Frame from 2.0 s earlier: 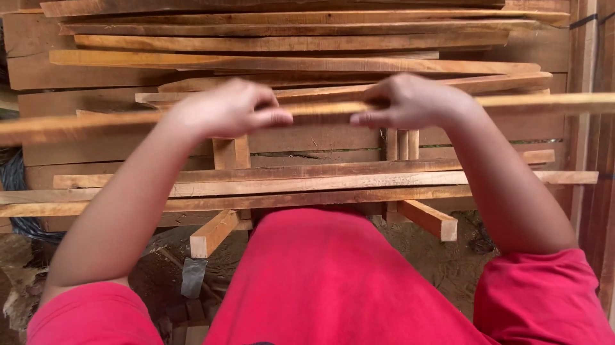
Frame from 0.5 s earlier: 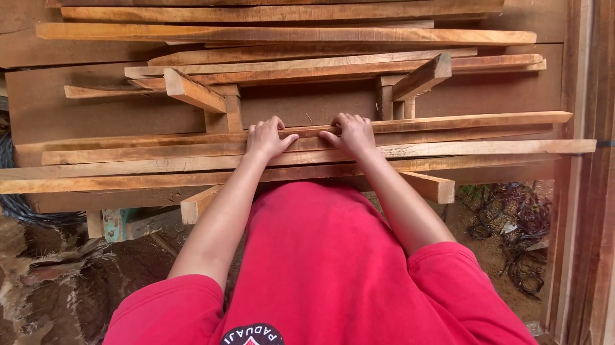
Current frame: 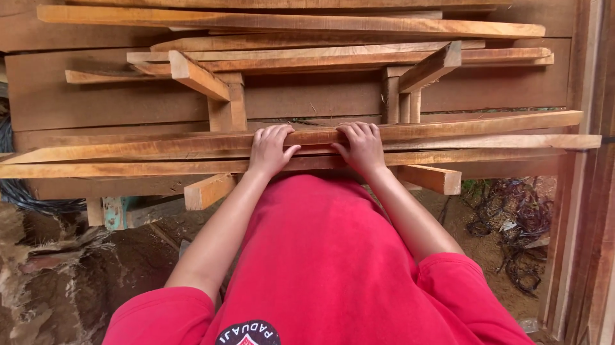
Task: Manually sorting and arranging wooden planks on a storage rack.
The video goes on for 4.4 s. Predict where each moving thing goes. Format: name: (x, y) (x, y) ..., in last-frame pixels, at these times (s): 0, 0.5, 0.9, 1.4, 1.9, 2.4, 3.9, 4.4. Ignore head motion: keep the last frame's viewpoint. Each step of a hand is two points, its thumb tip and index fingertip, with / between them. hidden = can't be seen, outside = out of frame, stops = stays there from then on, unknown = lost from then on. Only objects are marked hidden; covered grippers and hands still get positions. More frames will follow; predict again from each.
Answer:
long golden plank with a tapered end: (307, 137) (307, 135) (304, 147) (303, 157) (303, 155) (308, 163) stops
left hand: (297, 148)/(293, 130) (287, 150)/(280, 135) (285, 160)/(283, 139) (292, 166)/(287, 154) (292, 165)/(291, 148) (289, 173)/(290, 156) (294, 171)/(296, 152) (303, 130)/(289, 120)
right hand: (333, 147)/(338, 128) (327, 147)/(336, 130) (323, 157)/(328, 137) (322, 166)/(329, 153) (325, 166)/(325, 148) (325, 173)/(322, 155) (329, 170)/(327, 151) (329, 171)/(328, 153)

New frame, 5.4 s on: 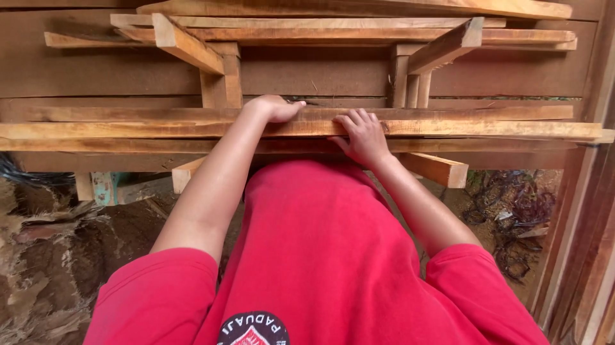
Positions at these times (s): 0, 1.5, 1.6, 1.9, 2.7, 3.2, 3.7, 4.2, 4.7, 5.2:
long golden plank with a tapered end: (307, 127) (310, 113) (310, 112) (310, 110) (308, 109) (312, 105) stops
shorter orange plank with a pointed tip: hidden hidden hidden hidden hidden hidden outside outside outside (318, 7)
left hand: (308, 101)/(283, 110) (296, 122)/(296, 103) (296, 122)/(297, 103) (296, 121)/(297, 103) (301, 118)/(297, 102) (318, 42)/(313, 45) outside outside outside outside
right hand: (335, 137)/(337, 117) (334, 120)/(336, 103) (334, 122)/(336, 103) (335, 123)/(337, 104) (328, 119)/(336, 102) (327, 30)/(337, 29) outside outside outside outside

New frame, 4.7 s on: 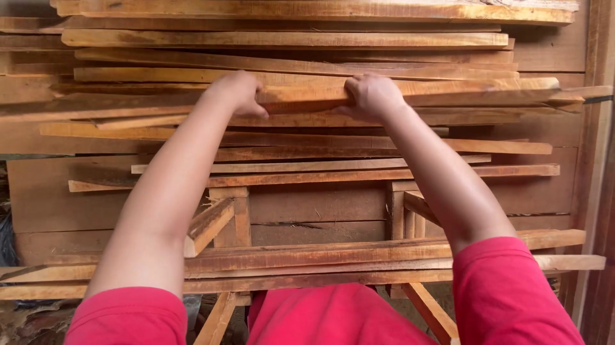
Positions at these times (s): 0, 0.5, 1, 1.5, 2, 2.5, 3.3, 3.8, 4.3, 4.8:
long reddish-brown plank: (307, 105) (323, 171) (324, 267) (311, 226) (306, 225) (308, 237) (311, 283) (309, 286) stops
shorter orange plank with a pointed tip: (312, 93) (311, 173) stops
left hand: (264, 121)/(255, 107) (293, 191)/(289, 170) (280, 300)/(270, 268) (280, 241)/(281, 224) (282, 227)/(272, 217) (288, 242)/(280, 232) (291, 292)/(291, 281) (294, 293)/(296, 277) stops
right hand: (340, 111)/(355, 96) (335, 199)/(348, 167) (362, 292)/(373, 264) (346, 239)/(350, 222) (328, 226)/(335, 215) (316, 252)/(337, 237) (339, 295)/(340, 284) (333, 303)/(333, 286) (333, 303)/(338, 291) (325, 311)/(326, 292)

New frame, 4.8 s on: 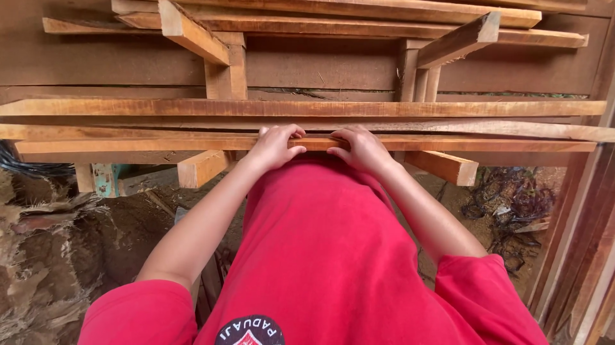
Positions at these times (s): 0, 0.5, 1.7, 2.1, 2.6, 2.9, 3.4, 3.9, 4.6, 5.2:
long reddish-brown plank: (313, 144) (314, 144) (312, 130) (311, 124) (316, 125) (314, 126) (314, 138) (313, 143) stops
left hand: (300, 150)/(301, 136) (297, 156)/(301, 134) (312, 112)/(307, 100) (318, 135)/(310, 103) (307, 138)/(309, 100) (306, 139)/(309, 102) (303, 144)/(300, 133) (296, 156)/(298, 132) (297, 153)/(301, 133) (305, 152)/(301, 140)
right hand: (332, 152)/(334, 136) (334, 157)/(332, 135) (336, 144)/(329, 124) (332, 138)/(329, 115) (334, 138)/(333, 109) (332, 138)/(327, 110) (331, 145)/(333, 133) (329, 141)/(332, 138) (326, 153)/(327, 132) (325, 155)/(331, 138)

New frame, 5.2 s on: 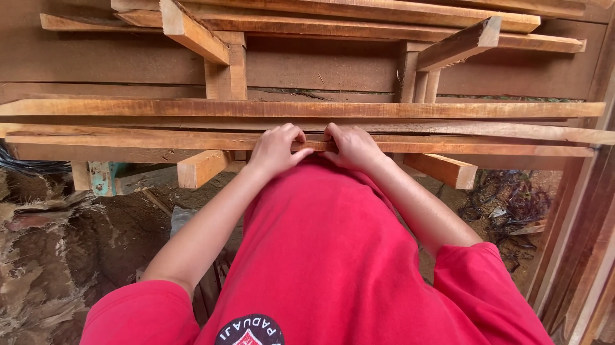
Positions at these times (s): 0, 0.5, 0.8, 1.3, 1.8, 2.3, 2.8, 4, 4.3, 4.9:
long golden plank with a tapered end: (309, 109) (309, 109) (309, 109) (309, 109) (312, 97) (311, 110) (311, 110) (311, 110) (311, 110) (311, 118)
long tan plank with a dark edge: hidden hidden hidden hidden hidden outside outside (318, 121) (313, 129) (314, 134)
left hand: (304, 150)/(300, 138) (298, 151)/(302, 131) (298, 151)/(302, 133) (311, 111)/(304, 96) (317, 99)/(302, 93) outside outside (285, 131)/(282, 115) (291, 146)/(287, 106) (304, 143)/(299, 121)
right hand: (323, 153)/(330, 137) (329, 152)/(327, 131) (332, 153)/(327, 132) (327, 112)/(333, 99) (320, 100)/(329, 82) outside outside (343, 134)/(345, 114) (336, 139)/(336, 120) (324, 122)/(329, 109)

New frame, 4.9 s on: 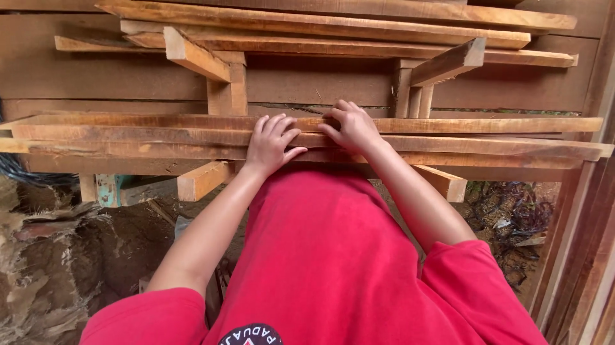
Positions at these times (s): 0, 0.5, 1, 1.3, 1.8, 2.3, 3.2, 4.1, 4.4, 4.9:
long golden plank with a tapered end: (309, 125) (305, 125) (306, 124) (308, 121) (303, 121) (302, 124) (302, 119) (299, 112) (305, 113) (300, 113)
long reddish-brown plank: (309, 156) (309, 156) (309, 156) (309, 156) (309, 156) (309, 156) (301, 151) (299, 141) (306, 143) (300, 144)
long tan plank with a dark edge: (312, 140) (307, 141) (306, 141) (308, 139) (305, 140) (304, 141) (302, 137) (298, 127) stops
left hand: (304, 149)/(298, 127) (306, 149)/(301, 125) (306, 148)/(301, 130) (308, 147)/(303, 129) (307, 147)/(303, 129) (305, 165)/(303, 118) (298, 162)/(302, 122) (295, 152)/(302, 101) (295, 154)/(302, 104) (288, 157)/(296, 105)
right hand: (322, 128)/(328, 117) (314, 146)/(317, 117) (316, 130)/(321, 119) (313, 126)/(318, 116) (315, 119)/(320, 115) (309, 132)/(310, 113) (309, 165)/(308, 121) (303, 158)/(307, 99) (303, 158)/(307, 102) (302, 159)/(303, 106)

